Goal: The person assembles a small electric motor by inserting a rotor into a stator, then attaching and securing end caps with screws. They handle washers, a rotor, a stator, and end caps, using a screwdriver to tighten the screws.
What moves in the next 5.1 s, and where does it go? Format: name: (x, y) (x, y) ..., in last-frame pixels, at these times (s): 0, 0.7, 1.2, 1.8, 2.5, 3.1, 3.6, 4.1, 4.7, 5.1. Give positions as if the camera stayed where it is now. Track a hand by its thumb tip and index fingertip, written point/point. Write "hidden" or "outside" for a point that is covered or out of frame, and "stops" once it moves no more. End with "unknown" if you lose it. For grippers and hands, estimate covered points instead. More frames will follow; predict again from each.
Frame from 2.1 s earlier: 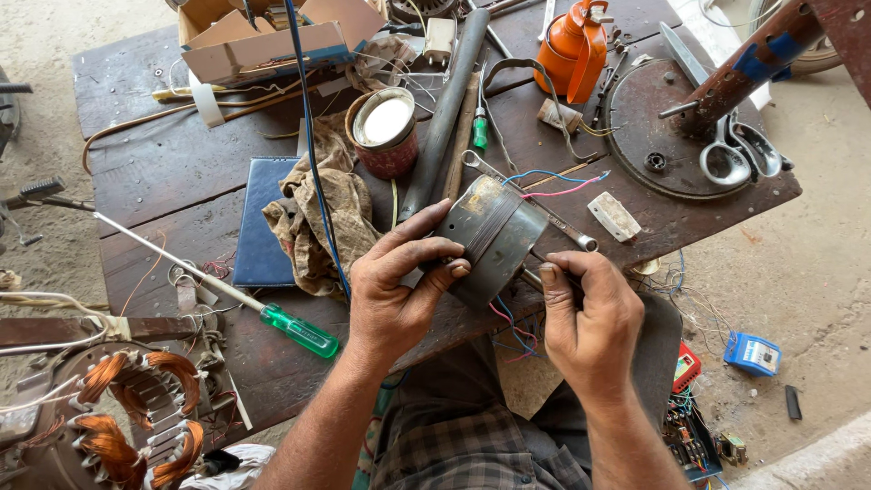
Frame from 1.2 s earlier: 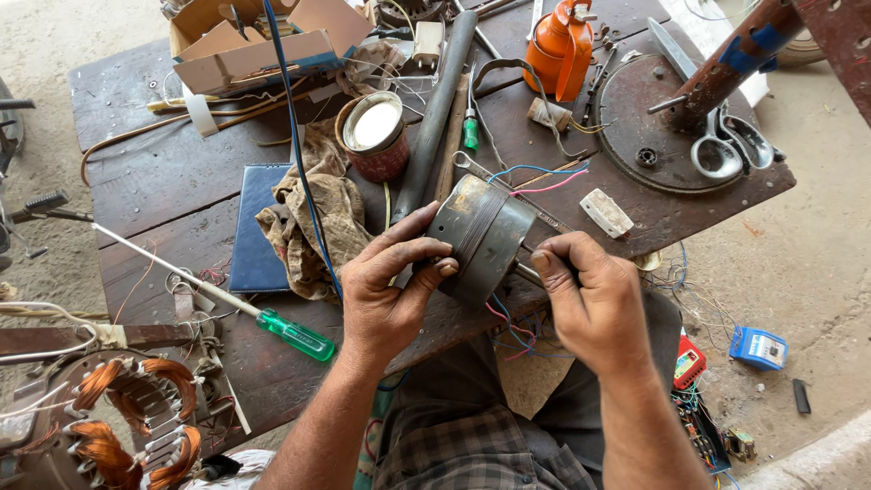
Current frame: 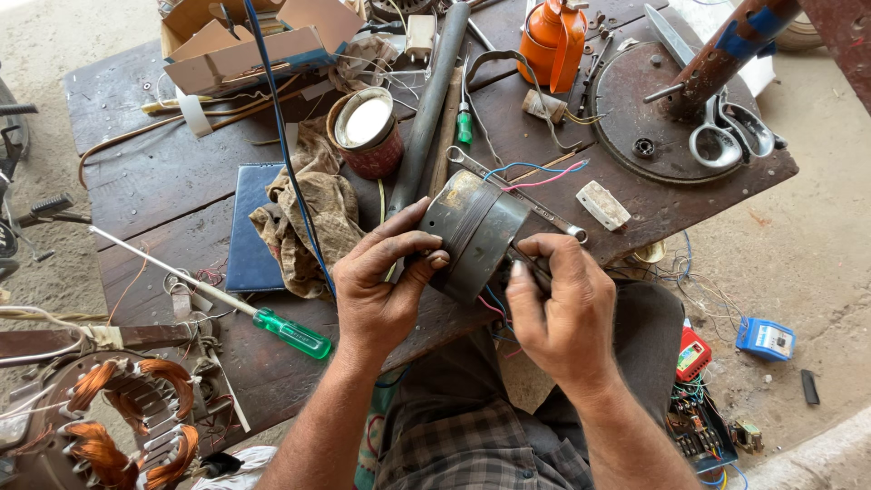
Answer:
long thin steel bolt: (519, 250) (519, 239) (523, 234) (539, 245) (532, 238) (526, 221) (537, 216) hidden hidden hidden
small metal nut: hidden hidden hidden (438, 256) (437, 261) hidden hidden hidden hidden (428, 193)
left hand: (446, 259)/(435, 240) (444, 259)/(435, 241) (445, 262)/(437, 244) (446, 264)/(436, 246) (443, 267)/(433, 248) (429, 269)/(423, 249) (398, 266)/(399, 252) (415, 181)/(428, 175) (430, 195)/(441, 179) (430, 203)/(442, 181)
right hand: (519, 264)/(527, 248) (526, 252)/(527, 242) (531, 242)/(528, 235) (565, 261)/(566, 254) (537, 246)/(539, 244) (521, 254)/(535, 239) (583, 269)/(595, 258) (489, 270)/(529, 223) (492, 272)/(530, 229) (496, 272)/(531, 229)

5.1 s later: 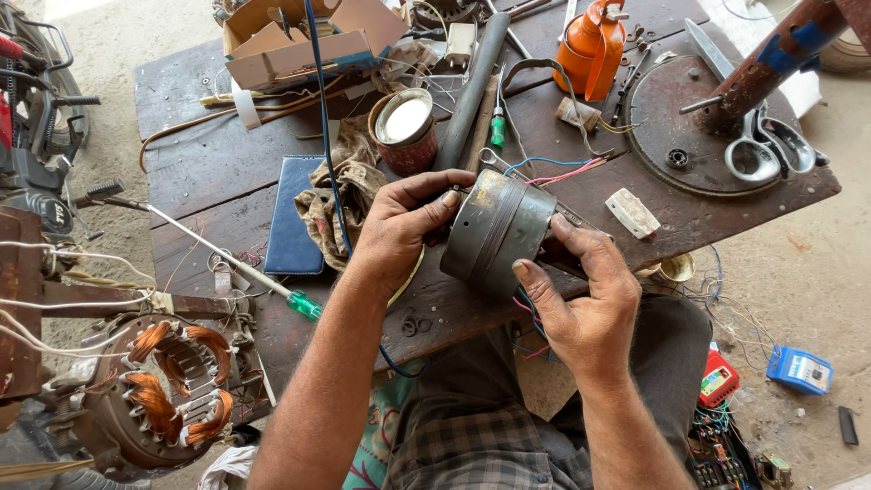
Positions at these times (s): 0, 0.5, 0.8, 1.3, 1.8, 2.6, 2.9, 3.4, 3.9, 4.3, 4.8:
left hand: (457, 198)/(469, 178) (451, 175)/(472, 180) (448, 198)/(462, 171) (439, 196)/(457, 185) (441, 194)/(451, 187) (441, 174)/(455, 173) (455, 175)/(468, 177) (440, 167)/(465, 163) (459, 166)/(445, 198) (454, 170)/(454, 199) (465, 168)/(462, 199)

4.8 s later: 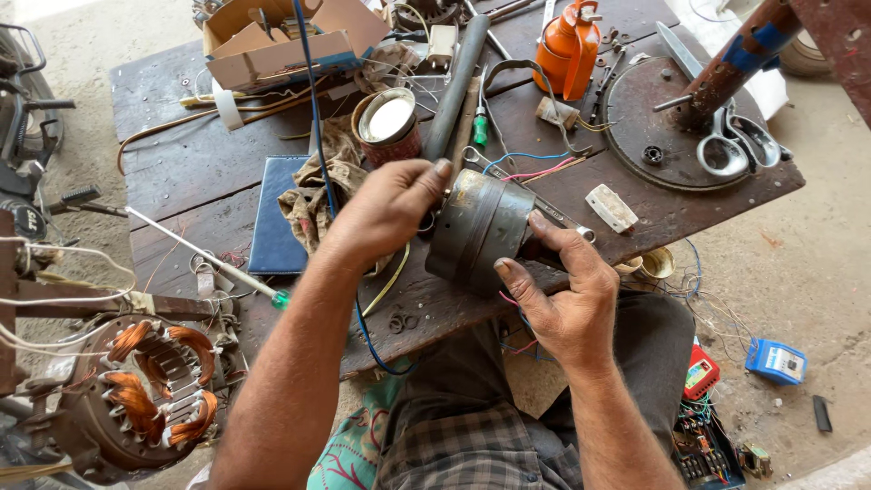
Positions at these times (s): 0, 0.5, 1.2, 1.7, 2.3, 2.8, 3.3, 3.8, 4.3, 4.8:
left hand: (448, 164)/(445, 195) (448, 167)/(449, 192) (353, 152)/(396, 165) (406, 263)/(410, 251) (410, 269)/(418, 217) (402, 283)/(404, 210) (396, 303)/(389, 237) (379, 317)/(382, 272) (383, 317)/(390, 276) (388, 325)/(401, 287)
right hand: (498, 263)/(532, 221) (497, 263)/(531, 220) (519, 258)/(539, 218) (614, 241)/(616, 224) (599, 103)/(588, 89) (598, 104)/(583, 97) (593, 116)/(577, 122) (593, 140)/(569, 138) (578, 154)/(566, 117) (594, 160)/(593, 131)

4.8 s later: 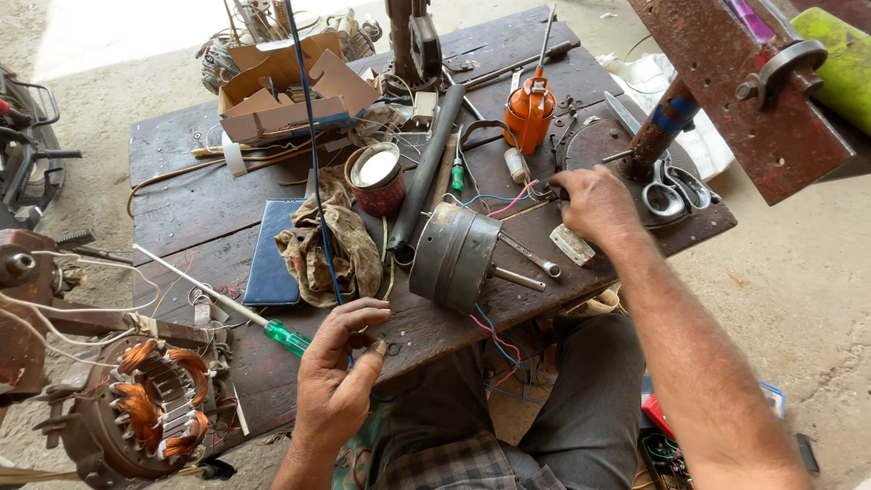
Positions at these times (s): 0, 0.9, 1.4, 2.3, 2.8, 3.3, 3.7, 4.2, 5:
grey cylindrical electric motor: (455, 259) (455, 259) (455, 259) (455, 259) (455, 259) (455, 259) (455, 259) (467, 255) (481, 264)
long thin steel bolt: hidden (509, 365) (511, 379) (509, 381) (506, 373) (496, 366) (501, 343) (513, 289) (503, 278)
small metal nut: hidden (498, 364) (503, 375) (496, 376) (496, 370) (486, 361) (454, 334) (438, 301) (434, 311)
left hand: (373, 352)/(385, 316) (501, 369)/(513, 353) (504, 387)/(512, 363) (492, 386)/(498, 362) (490, 379)/(494, 362) (488, 371)/(491, 351) (458, 344)/(459, 325) (442, 309)/(440, 292) (438, 321)/(434, 304)
right hand: (562, 205)/(560, 180) (521, 383)/(520, 360) (526, 383)/(506, 383) (523, 382)/(509, 394) (515, 383)/(519, 383) (505, 385)/(506, 368) (511, 356)/(519, 349) (519, 297)/(527, 284) (494, 296)/(503, 282)

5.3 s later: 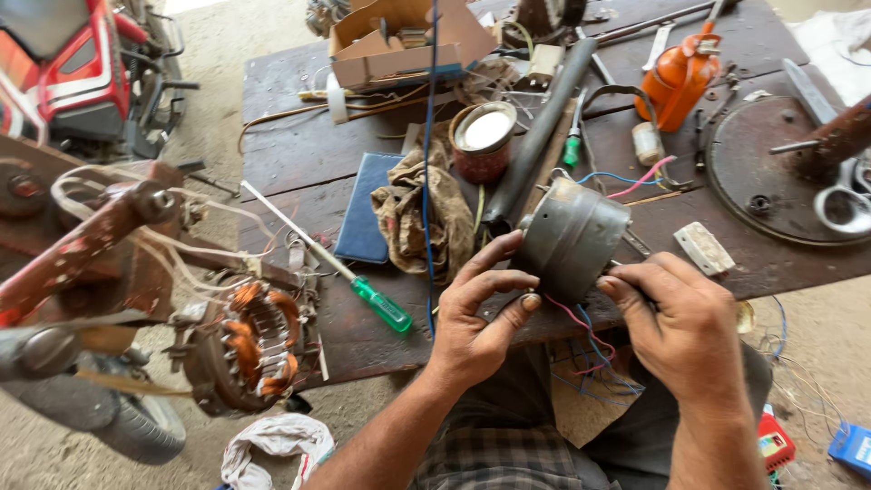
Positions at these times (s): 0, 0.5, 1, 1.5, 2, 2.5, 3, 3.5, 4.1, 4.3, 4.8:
long thin steel bolt: (615, 264) (622, 265) (632, 288) (632, 282) (629, 274) (619, 272) (631, 271) (619, 275) (623, 262) stops
right hand: (606, 281)/(619, 273) (611, 278)/(616, 278) (655, 316)/(675, 305) (662, 299)/(662, 296) (648, 293)/(659, 277) (625, 280)/(638, 272) (659, 282)/(653, 285) (615, 282)/(632, 260) (628, 274)/(636, 264) (639, 268)/(642, 260) (623, 253)/(624, 260)

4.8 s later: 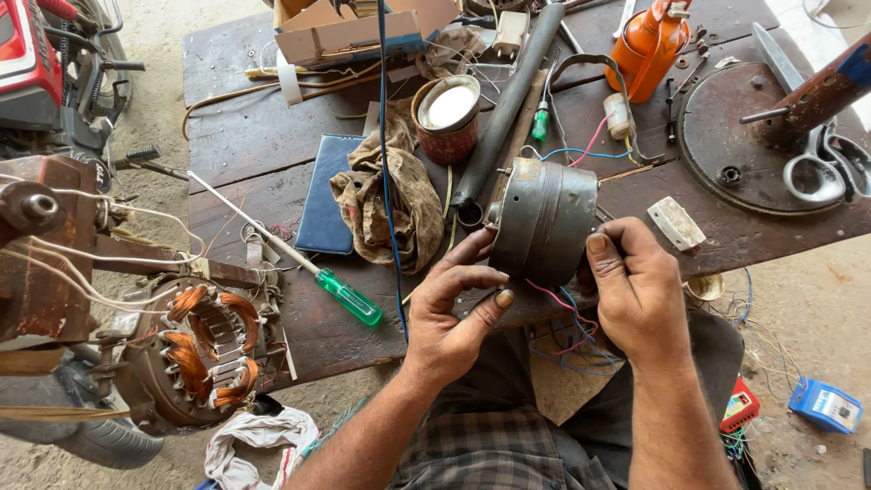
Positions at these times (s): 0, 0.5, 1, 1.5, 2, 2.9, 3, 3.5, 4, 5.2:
small metal nut: (504, 287) (491, 278) (490, 224) (484, 221) (478, 226) (482, 228) (482, 229) (483, 233) (482, 234) (484, 242)
left hand: (508, 297)/(503, 277) (493, 286)/(492, 267) (494, 235)/(490, 220) (483, 232)/(477, 218) (479, 235)/(486, 221) (475, 238)/(482, 221) (476, 239)/(483, 222) (475, 235)/(486, 226) (470, 235)/(484, 227) (479, 237)/(484, 239)
right hand: (592, 237)/(593, 244) (576, 256)/(588, 247) (567, 274)/(593, 247) (566, 262)/(589, 250) (565, 265)/(590, 253) (567, 268)/(590, 254) (566, 268)/(591, 256) (566, 273)/(590, 262) stops

